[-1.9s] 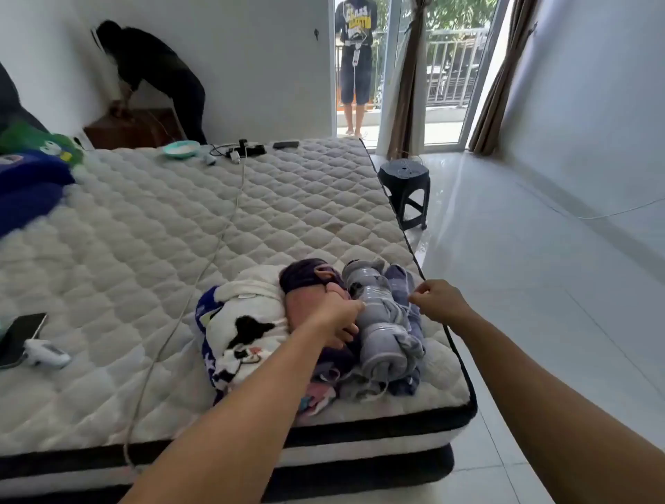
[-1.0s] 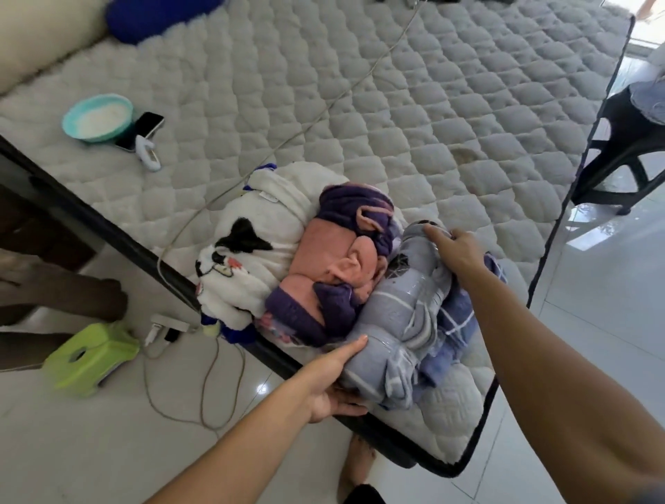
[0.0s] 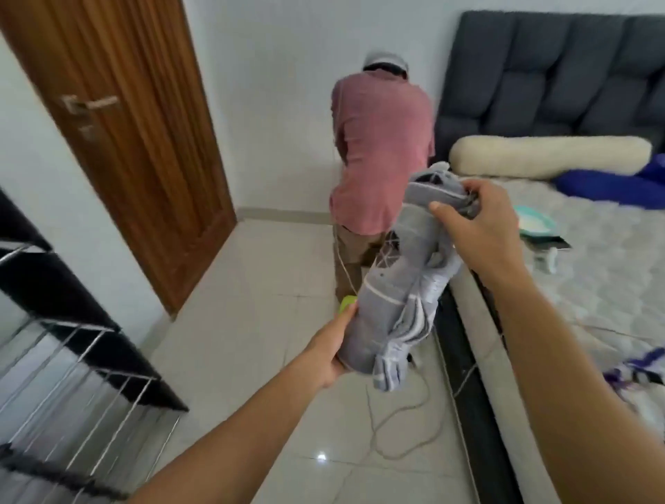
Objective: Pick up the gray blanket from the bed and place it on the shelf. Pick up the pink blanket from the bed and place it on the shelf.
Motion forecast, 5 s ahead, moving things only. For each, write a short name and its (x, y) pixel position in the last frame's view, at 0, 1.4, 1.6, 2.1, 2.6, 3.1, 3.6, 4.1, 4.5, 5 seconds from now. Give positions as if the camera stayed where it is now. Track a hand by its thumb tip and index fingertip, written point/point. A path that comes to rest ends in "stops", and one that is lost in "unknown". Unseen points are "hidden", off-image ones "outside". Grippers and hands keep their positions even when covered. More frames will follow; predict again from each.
gray rolled blanket with white stripes: (403, 275) outside outside outside outside outside stops
left hand: (359, 302)/(372, 318) outside outside outside outside/(12, 279) (236, 240)/(236, 245) (545, 344)/(539, 354) outside outside outside
right hand: (432, 200)/(454, 183) outside outside outside outside (304, 268)/(312, 261) (626, 456)/(627, 452) outside outside outside

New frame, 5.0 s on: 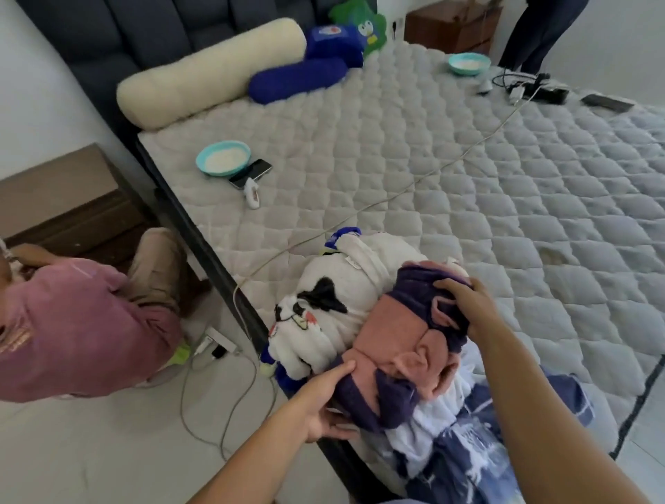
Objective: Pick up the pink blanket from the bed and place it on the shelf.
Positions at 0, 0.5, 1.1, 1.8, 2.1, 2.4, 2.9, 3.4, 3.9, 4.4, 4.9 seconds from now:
pink and purple rolled blanket: (405, 343) (217, 303) outside hidden hidden hidden hidden hidden hidden hidden hidden
left hand: (361, 363)/(359, 383) (160, 376)/(198, 371) outside unknown
right hand: (433, 283)/(446, 281) (168, 199)/(214, 163) unknown

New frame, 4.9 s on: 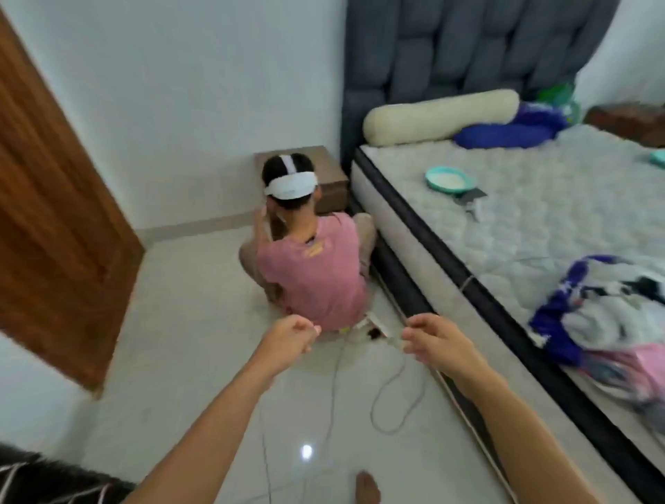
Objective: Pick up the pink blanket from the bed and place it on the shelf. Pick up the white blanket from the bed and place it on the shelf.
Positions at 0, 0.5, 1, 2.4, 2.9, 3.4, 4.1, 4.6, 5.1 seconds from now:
white cow-print rolled blanket: (618, 307) (618, 307) (618, 307) (640, 254) (443, 229) outside hidden hidden hidden
left hand: (317, 331)/(316, 337) (637, 397)/(630, 401) (618, 290)/(591, 310) (596, 250)/(591, 267) (383, 287)/(380, 291) unknown
right hand: (402, 332)/(400, 328) outside outside outside (497, 169)/(503, 123) unknown

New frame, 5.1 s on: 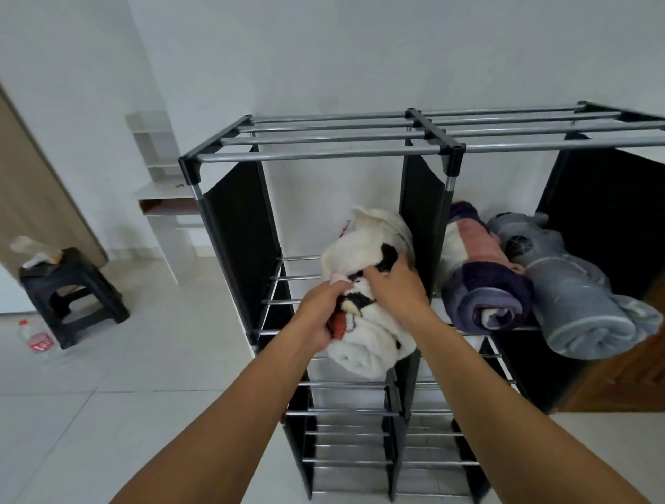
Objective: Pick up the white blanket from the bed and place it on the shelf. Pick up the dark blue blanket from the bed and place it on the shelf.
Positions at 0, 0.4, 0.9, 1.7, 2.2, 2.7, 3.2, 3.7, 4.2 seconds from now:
left hand: (356, 286)/(359, 287) (354, 281)/(353, 289) (467, 452)/(459, 448) unknown
right hand: (369, 267)/(396, 254) (384, 279)/(395, 262) outside/(521, 475) unknown

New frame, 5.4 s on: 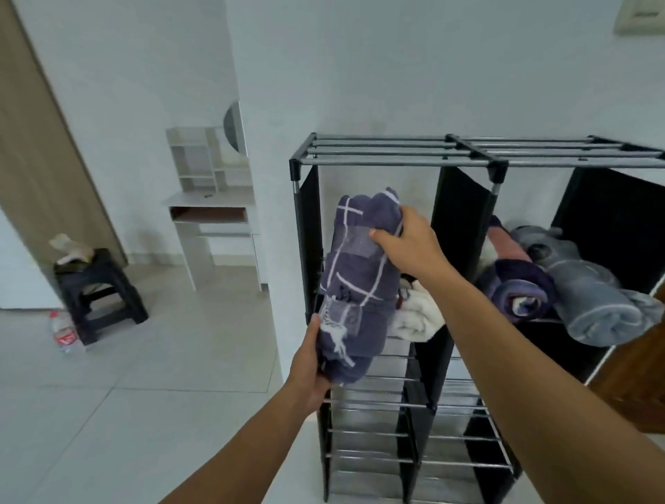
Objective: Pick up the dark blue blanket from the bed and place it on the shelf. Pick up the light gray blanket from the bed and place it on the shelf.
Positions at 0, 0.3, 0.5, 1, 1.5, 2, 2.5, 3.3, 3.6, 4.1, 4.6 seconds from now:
dark blue plaid rolled blanket: (359, 286) (353, 267) (344, 273) (346, 265) (392, 272) stops
left hand: (324, 320)/(346, 331) (347, 305)/(335, 299) (353, 306)/(336, 305) (356, 293)/(342, 279) (366, 346)/(351, 334) outside unknown
right hand: (372, 229)/(385, 218) (356, 222)/(378, 203) (343, 244)/(370, 223) (345, 245)/(361, 241) (368, 269)/(371, 265) outside unknown

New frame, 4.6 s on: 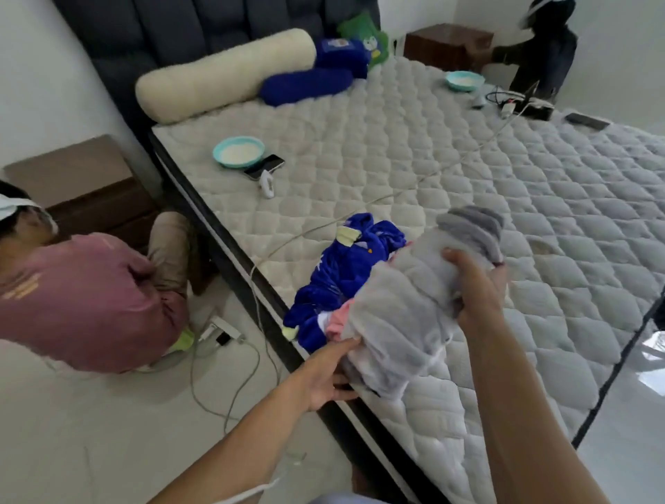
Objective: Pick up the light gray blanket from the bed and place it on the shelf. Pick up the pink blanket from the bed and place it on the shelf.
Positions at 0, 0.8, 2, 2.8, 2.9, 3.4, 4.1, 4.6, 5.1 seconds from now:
light gray rolled blanket: (418, 303) outside outside outside outside hidden hidden hidden hidden
left hand: (364, 337)/(362, 343) outside outside outside outside outside outside (100, 430)/(94, 437) (340, 321)/(325, 334)
right hand: (448, 249)/(477, 251) outside outside outside outside outside outside (192, 430)/(193, 424) (406, 329)/(408, 332)

